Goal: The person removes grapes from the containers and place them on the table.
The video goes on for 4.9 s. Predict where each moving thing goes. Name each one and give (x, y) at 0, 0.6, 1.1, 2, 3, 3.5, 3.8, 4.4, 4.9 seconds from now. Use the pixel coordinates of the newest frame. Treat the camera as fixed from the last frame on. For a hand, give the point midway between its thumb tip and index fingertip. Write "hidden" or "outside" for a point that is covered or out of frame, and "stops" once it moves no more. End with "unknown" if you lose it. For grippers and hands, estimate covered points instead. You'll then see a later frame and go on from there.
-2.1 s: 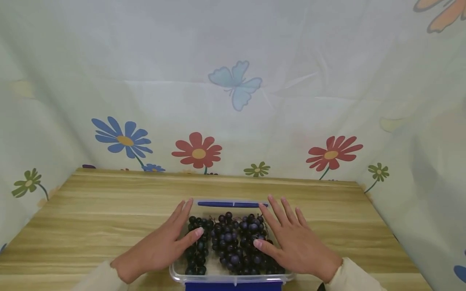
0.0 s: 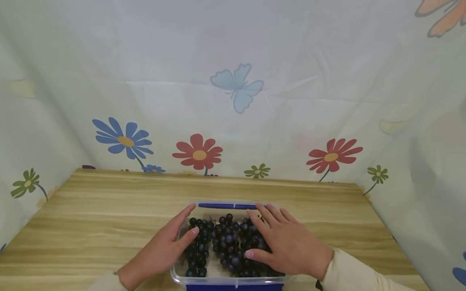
right hand: (242, 228) (241, 229) (244, 229) (241, 234) (239, 233) (235, 231) (239, 236) (239, 237) (236, 232)

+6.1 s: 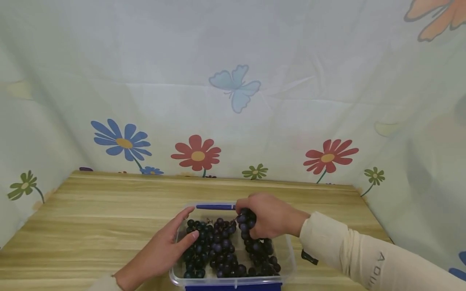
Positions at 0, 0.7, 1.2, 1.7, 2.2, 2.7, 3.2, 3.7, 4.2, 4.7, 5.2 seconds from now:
bunch of dark purple grapes: (258, 242) (256, 228) (258, 219) (259, 212) (259, 208) (257, 202) (257, 197) (256, 191) (257, 187) (262, 180) (266, 175)
right hand: (239, 221) (241, 210) (245, 204) (246, 199) (247, 195) (248, 190) (247, 186) (246, 180) (248, 176) (253, 168) (259, 162)

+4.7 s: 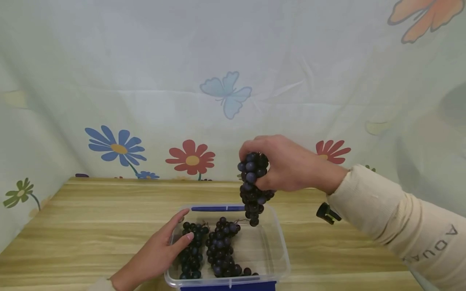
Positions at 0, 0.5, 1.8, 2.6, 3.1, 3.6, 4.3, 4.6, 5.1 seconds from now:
bunch of dark purple grapes: (254, 186) (259, 181) (269, 187) (273, 187) (275, 188) (281, 186) (294, 185) (297, 186) (304, 184)
right hand: (245, 174) (251, 167) (261, 174) (262, 180) (264, 180) (271, 176) (282, 175) (285, 174) (292, 174)

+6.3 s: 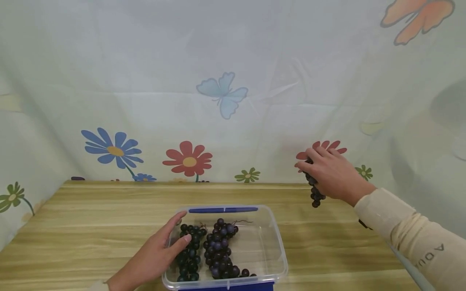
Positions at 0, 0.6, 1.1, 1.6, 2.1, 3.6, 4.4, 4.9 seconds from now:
bunch of dark purple grapes: (315, 182) (323, 180) (330, 181) (335, 184) (336, 187) (334, 199) (325, 201) (321, 202)
right hand: (300, 173) (308, 169) (314, 169) (317, 170) (319, 174) (320, 190) (309, 192) (307, 194)

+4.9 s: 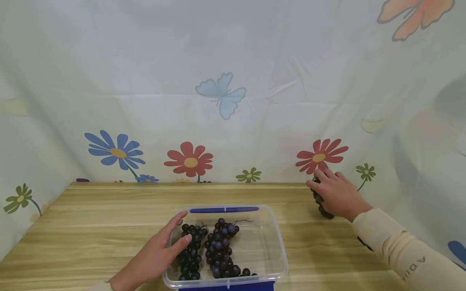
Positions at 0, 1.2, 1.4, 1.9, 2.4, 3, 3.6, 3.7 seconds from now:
bunch of dark purple grapes: (323, 200) (315, 203) (314, 204) (312, 205) (311, 207) (307, 208) (304, 209) (303, 209)
right hand: (308, 192) (301, 197) (301, 197) (300, 200) (299, 202) (295, 204) (291, 207) (291, 207)

